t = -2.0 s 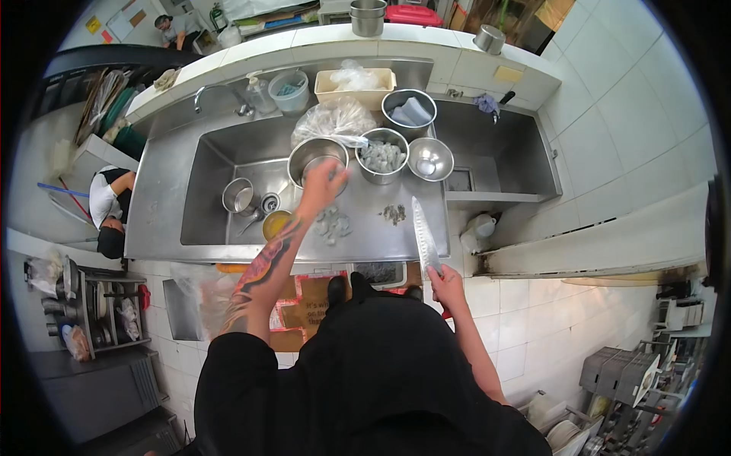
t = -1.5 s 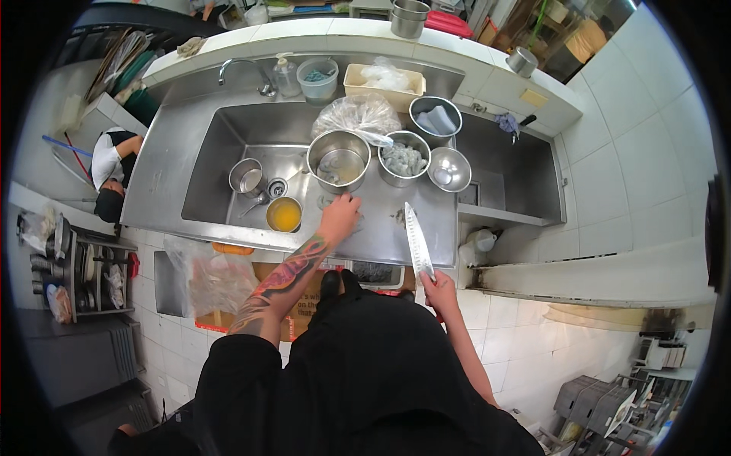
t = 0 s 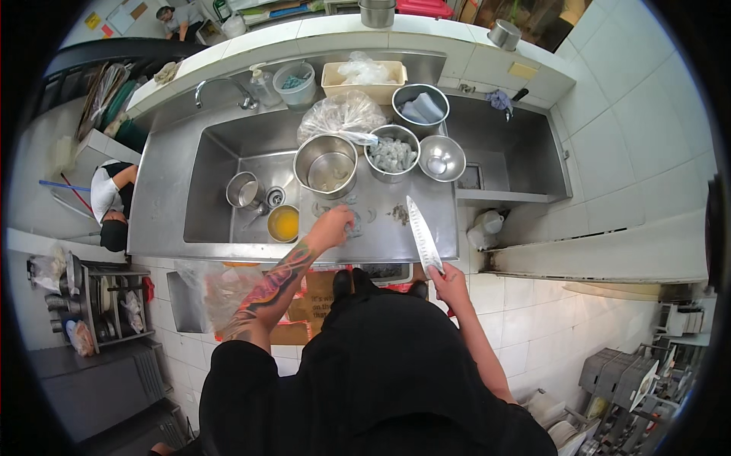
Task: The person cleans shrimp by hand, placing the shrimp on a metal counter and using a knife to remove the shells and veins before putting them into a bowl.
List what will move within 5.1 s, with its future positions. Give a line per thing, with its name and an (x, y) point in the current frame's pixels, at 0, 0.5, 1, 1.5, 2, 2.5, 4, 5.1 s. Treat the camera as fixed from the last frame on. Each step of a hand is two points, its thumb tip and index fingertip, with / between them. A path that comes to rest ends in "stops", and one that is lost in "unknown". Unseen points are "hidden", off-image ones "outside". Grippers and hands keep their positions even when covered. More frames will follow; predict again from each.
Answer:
large kitchen knife: (424, 238) (420, 241) (420, 237) (421, 231) (415, 233) (426, 250) (407, 265) (412, 259)
wide steel pot: (326, 165) (326, 165) (326, 165) (326, 165) (324, 163) (324, 161) (326, 168) (279, 201)
left hand: (345, 225)/(351, 221) (343, 167)/(346, 164) (340, 180)/(339, 177) (339, 210)/(342, 207) (340, 205)/(335, 184) (352, 194)/(349, 183) (314, 198)/(316, 194) (270, 190)/(271, 194)
right hand: (431, 265)/(432, 268) (428, 269)/(429, 275) (428, 264)/(434, 272) (429, 257)/(434, 265) (426, 261)/(432, 269) (430, 278)/(436, 287) (406, 289)/(410, 300) (409, 286)/(414, 297)

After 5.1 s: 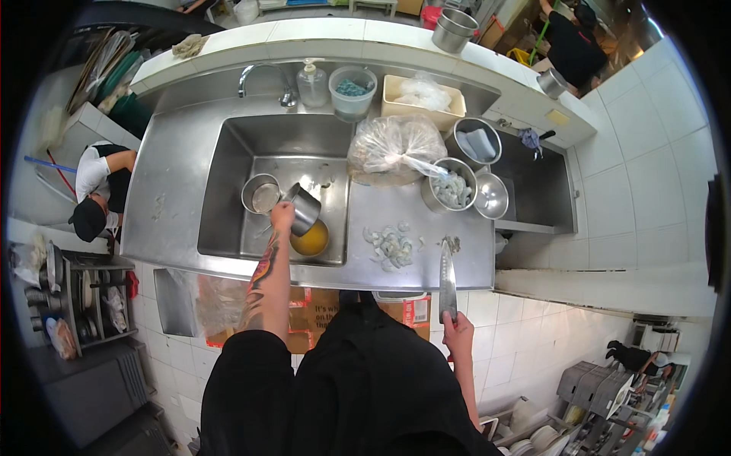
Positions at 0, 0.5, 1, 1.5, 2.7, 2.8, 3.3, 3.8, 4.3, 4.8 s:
large kitchen knife: (448, 285) (454, 276) (447, 264) (432, 265) (429, 270) (430, 271) (427, 273) (436, 276) (437, 271) (439, 263)
wide steel pot: (300, 210) (309, 192) stops
left hand: (291, 198)/(291, 202) (304, 199)/(304, 195) (410, 238)/(410, 235) (411, 235)/(413, 235) (411, 232)/(411, 229) (411, 232)/(411, 230) (413, 231)/(411, 228) (410, 230)/(411, 223) (408, 230)/(407, 223) (413, 242)/(416, 232)
right hand: (445, 310)/(447, 320) (461, 302)/(465, 310) (452, 286)/(453, 287) (439, 282)/(443, 287) (436, 288)/(436, 295) (435, 288)/(434, 296) (433, 291)/(431, 296) (444, 297)/(444, 303) (443, 293)/(446, 299) (444, 286)/(446, 291)

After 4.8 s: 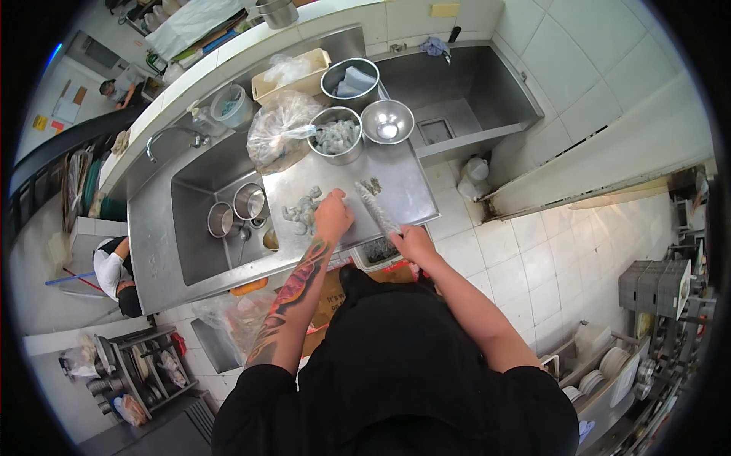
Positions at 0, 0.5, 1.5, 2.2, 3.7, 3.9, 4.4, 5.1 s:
large kitchen knife: (378, 212) (380, 221) (375, 221) (373, 220) (373, 227) (371, 225) (376, 236) (380, 225)
raw grey shrimp: hidden (314, 191) (335, 195) (344, 202) stops
left hand: (342, 203)/(341, 193) (312, 184)/(310, 181) (331, 196)/(329, 191) (342, 201)/(341, 198) (343, 196)/(342, 192) stops
right hand: (392, 233)/(401, 237) (396, 239)/(405, 249) (390, 240)/(401, 247) (388, 238)/(398, 246) (386, 244)/(390, 250) (386, 244)/(392, 249) (392, 252)/(399, 259) (394, 245)/(406, 250)

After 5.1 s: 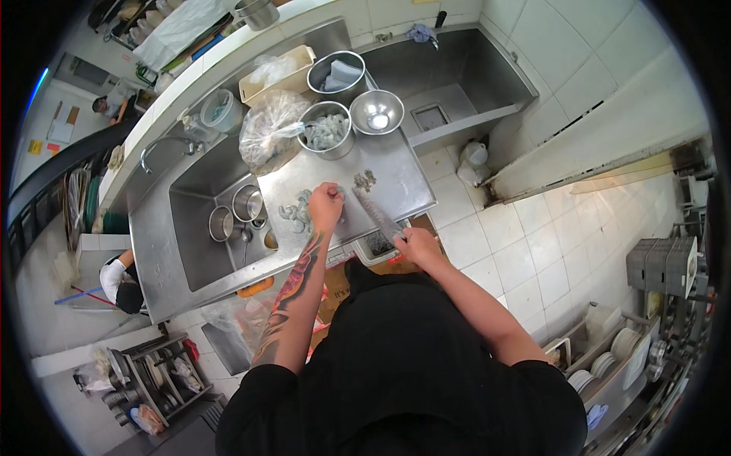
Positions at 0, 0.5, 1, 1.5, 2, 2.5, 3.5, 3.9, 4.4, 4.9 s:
right hand: (393, 236)/(406, 241) (392, 236)/(403, 239) (392, 232)/(402, 234) (391, 232)/(402, 235) (394, 227)/(404, 227) (394, 225)/(403, 226) (395, 233)/(404, 238) (395, 233)/(404, 241) (386, 224)/(392, 230) (386, 231)/(393, 239)

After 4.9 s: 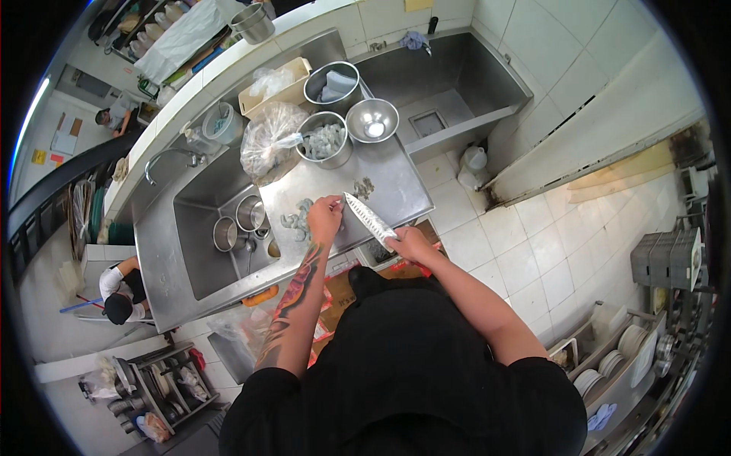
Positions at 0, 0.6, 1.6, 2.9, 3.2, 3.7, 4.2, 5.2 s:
raw grey shrimp: hidden hidden hidden hidden hidden (308, 201) (336, 206) (339, 201)
left hand: (340, 203)/(339, 196) (336, 202)/(335, 195) (337, 201)/(333, 193) (346, 211)/(344, 196) (304, 165)/(297, 158) (305, 200)/(301, 195) (337, 206)/(336, 199) (338, 199)/(335, 197)
right hand: (387, 237)/(394, 245) (393, 245)/(400, 249) (391, 243)/(402, 246) (394, 232)/(403, 234) (400, 233)/(411, 239) (395, 239)/(406, 245) (393, 237)/(403, 242) (382, 235)/(388, 241)

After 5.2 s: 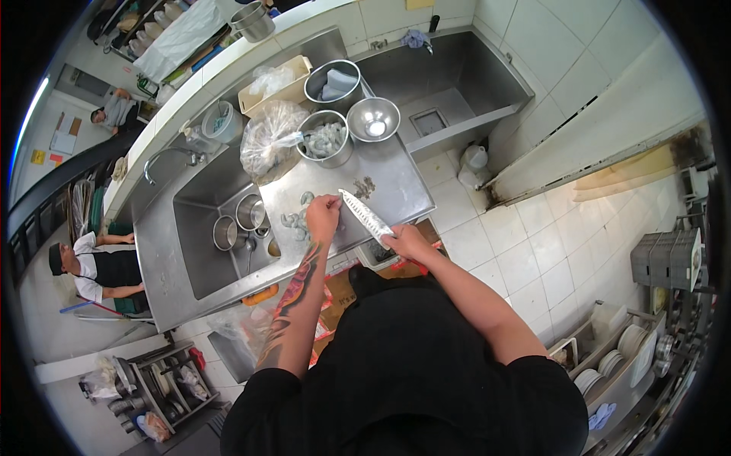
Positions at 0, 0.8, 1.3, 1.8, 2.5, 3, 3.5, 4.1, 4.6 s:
raw grey shrimp: (307, 198) (307, 198) (307, 198) (307, 198) (307, 197) (337, 209) (339, 207) stops
left hand: (338, 199)/(336, 196) (334, 200)/(333, 194) (335, 201)/(331, 191) (342, 207)/(336, 200) (305, 198)/(307, 190) (342, 212)/(336, 204) (340, 204)/(338, 200) (340, 204)/(339, 198) (338, 202)/(336, 194)
right hand: (383, 235)/(389, 240) (390, 247)/(397, 251) (391, 244)/(402, 252) (396, 237)/(407, 241) (393, 243)/(406, 245) (394, 237)/(404, 240) (383, 226)/(390, 232) (386, 237)/(392, 244) (386, 244)/(391, 249)

